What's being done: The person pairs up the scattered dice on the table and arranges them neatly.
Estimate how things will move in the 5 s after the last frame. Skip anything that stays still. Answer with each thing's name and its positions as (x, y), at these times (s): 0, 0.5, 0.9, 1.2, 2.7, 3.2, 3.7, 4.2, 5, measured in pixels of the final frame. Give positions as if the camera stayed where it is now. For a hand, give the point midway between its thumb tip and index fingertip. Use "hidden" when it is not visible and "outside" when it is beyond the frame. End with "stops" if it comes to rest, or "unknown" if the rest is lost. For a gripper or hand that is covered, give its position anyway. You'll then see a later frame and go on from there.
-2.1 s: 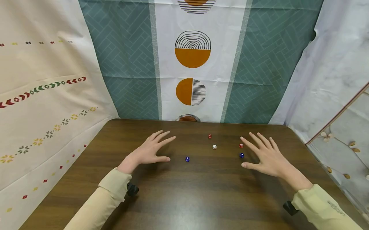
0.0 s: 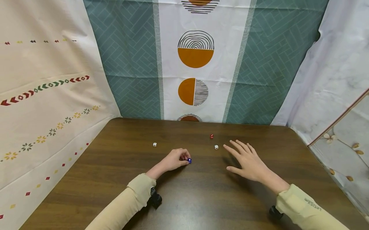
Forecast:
blue die: (190, 160) (191, 164) (192, 166) (193, 169) (197, 172) stops
left hand: (187, 162) (189, 166) (190, 168) (191, 170) (195, 173) (196, 173) stops
right hand: (224, 157) (216, 158) (209, 162) (205, 166) (197, 174) (198, 174) (199, 174) (199, 174) (208, 164)

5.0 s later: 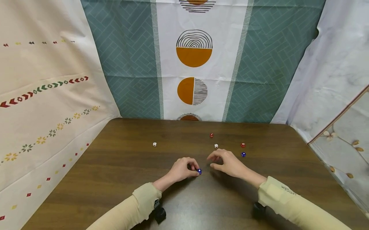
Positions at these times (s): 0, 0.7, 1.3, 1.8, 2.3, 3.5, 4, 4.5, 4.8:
blue die: (243, 154) (243, 154) (243, 154) (243, 155) (240, 156) (215, 166) (214, 167) (209, 171) (206, 170)
right hand: (208, 163) (236, 147) (244, 153) (242, 155) (239, 158) (214, 167) (213, 169) (208, 172) (206, 173)

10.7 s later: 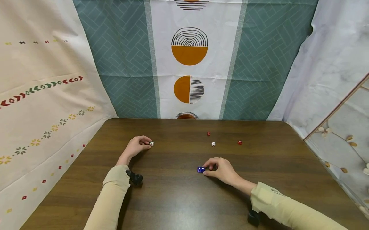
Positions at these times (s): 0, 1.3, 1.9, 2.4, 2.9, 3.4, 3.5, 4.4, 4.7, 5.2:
white die: (152, 143) (171, 147) (184, 151) (194, 156) (198, 160) stops
left hand: (149, 144) (169, 149) (182, 153) (192, 157) (196, 162) stops
right hand: (202, 172) (202, 172) (202, 172) (202, 172) (202, 172) (202, 171) (202, 172) (201, 172) (204, 168) (213, 146)

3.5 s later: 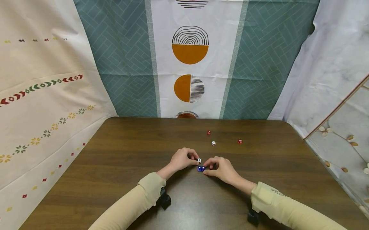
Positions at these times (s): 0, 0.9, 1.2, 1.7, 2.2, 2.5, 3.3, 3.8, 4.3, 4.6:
white die: (214, 143) (214, 143) (214, 143) (214, 143) (214, 144) (212, 144) (208, 154) (205, 159) (203, 161) (203, 161)
right hand: (202, 171) (202, 171) (204, 167) (213, 145) (213, 145) (212, 146) (207, 156) (204, 161) (203, 163) (203, 164)

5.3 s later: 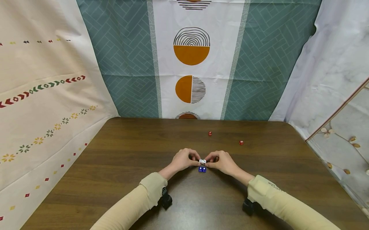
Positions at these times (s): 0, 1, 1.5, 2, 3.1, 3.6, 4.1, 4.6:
right hand: (204, 164) (203, 164) (203, 164) (203, 164) (203, 164) (211, 152) (231, 137) (242, 140)

